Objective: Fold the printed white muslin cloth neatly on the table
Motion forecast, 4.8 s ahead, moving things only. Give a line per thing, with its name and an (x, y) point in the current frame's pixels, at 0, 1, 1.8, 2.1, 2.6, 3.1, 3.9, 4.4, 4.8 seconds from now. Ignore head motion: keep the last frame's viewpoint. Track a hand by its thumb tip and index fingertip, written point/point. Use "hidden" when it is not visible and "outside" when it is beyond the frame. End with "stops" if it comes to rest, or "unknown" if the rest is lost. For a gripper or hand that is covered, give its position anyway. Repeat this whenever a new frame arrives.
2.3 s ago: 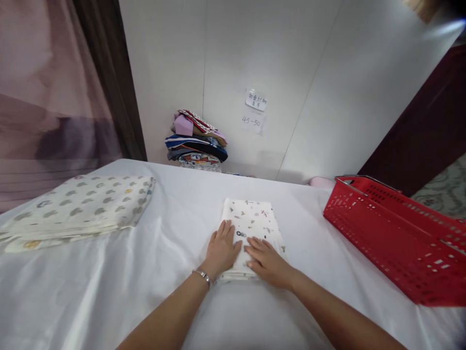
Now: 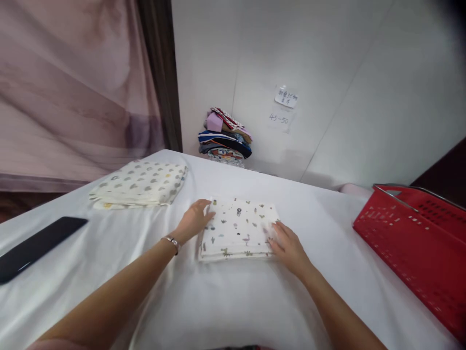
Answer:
left hand: (213, 213)/(212, 203) (198, 256)/(199, 259) (203, 261)/(208, 255) (201, 255)/(207, 256) (202, 263)/(206, 260) (198, 257)/(204, 251) (205, 241)/(207, 240) (223, 234)/(222, 222) (223, 234)/(223, 222)
right hand: (273, 240)/(271, 223) (258, 249)/(252, 240) (253, 256)/(246, 248) (253, 256)/(246, 248) (253, 256)/(245, 249) (278, 234)/(275, 226) (279, 236)/(275, 225) (265, 245)/(262, 233) (270, 240)/(269, 229)

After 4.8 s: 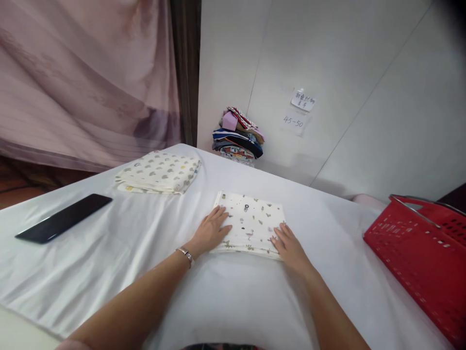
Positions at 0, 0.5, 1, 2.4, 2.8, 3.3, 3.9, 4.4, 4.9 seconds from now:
white muslin cloth with small colorful prints: (248, 224) (248, 225) (251, 225) (261, 226) (262, 228) (260, 227) (260, 228) (261, 229) (257, 227)
left hand: (229, 226)/(230, 215) (229, 226)/(230, 215) (228, 227)/(229, 216) (227, 230)/(236, 224) (227, 229)/(235, 224) (234, 237)/(245, 232) (230, 233)/(238, 226) (224, 219)/(228, 219) (224, 218)/(228, 220)
right hand: (275, 239)/(274, 227) (276, 234)/(277, 223) (267, 208)/(270, 200) (253, 264)/(253, 241) (263, 277)/(258, 253) (264, 277)/(257, 253) (258, 258)/(256, 241) (254, 224)/(255, 214) (250, 206)/(251, 198)

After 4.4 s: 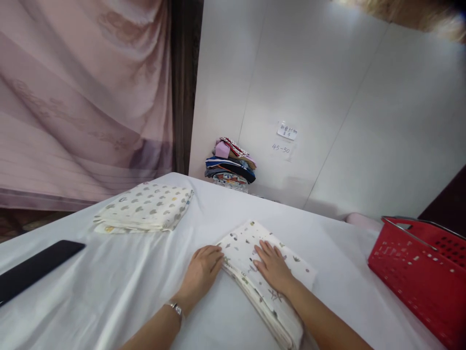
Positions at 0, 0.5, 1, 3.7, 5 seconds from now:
white muslin cloth with small colorful prints: (264, 267) (259, 264) (256, 262) (255, 258) (258, 257)
left hand: (222, 259)/(225, 257) (221, 257)/(226, 259) (222, 256)/(225, 260) (233, 241)/(218, 223) (230, 238)/(225, 242)
right hand: (255, 261)/(255, 247) (249, 239)/(249, 228) (247, 231)/(249, 222) (283, 261)/(284, 262) (243, 309)/(239, 289)

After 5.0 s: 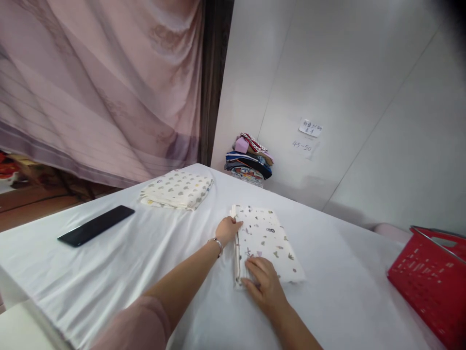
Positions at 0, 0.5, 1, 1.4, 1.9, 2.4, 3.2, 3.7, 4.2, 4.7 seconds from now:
left hand: (241, 223)/(237, 226) (236, 226)/(235, 229) (239, 217)/(236, 220) (236, 213)/(232, 212) (236, 210)/(234, 210) (237, 210)/(237, 210) (235, 210)/(235, 206) (234, 208)/(235, 209) (234, 208)/(234, 210) (236, 209)/(234, 213)

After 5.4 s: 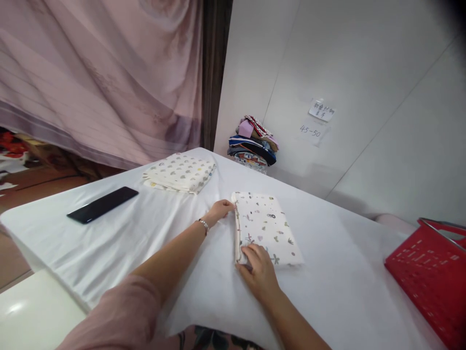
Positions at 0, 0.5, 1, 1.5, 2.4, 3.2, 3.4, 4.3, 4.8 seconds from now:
left hand: (237, 207)/(233, 209) (241, 214)/(236, 218) (243, 217)/(237, 220) (243, 217)/(238, 221) (243, 209)/(237, 215) (249, 212)/(238, 217) (249, 209)/(238, 215) (239, 211)/(235, 210) (237, 207)/(235, 208)

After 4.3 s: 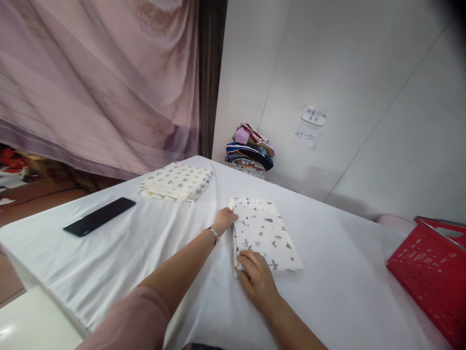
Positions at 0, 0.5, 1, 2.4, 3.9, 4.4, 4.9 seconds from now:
white muslin cloth with small colorful prints: (263, 233) (263, 232) (262, 231) (263, 233) (262, 234) (264, 255) (264, 278)
left hand: (238, 217)/(233, 217) (235, 213)/(233, 214) (234, 208)/(233, 210) (235, 200)/(232, 205) (225, 215)/(236, 203) (227, 231)/(237, 227) (235, 203)/(238, 193)
right hand: (243, 269)/(236, 258) (242, 270)/(236, 258) (242, 270)/(235, 259) (244, 267)/(236, 258) (251, 273)/(238, 255) (296, 305)/(291, 281) unknown

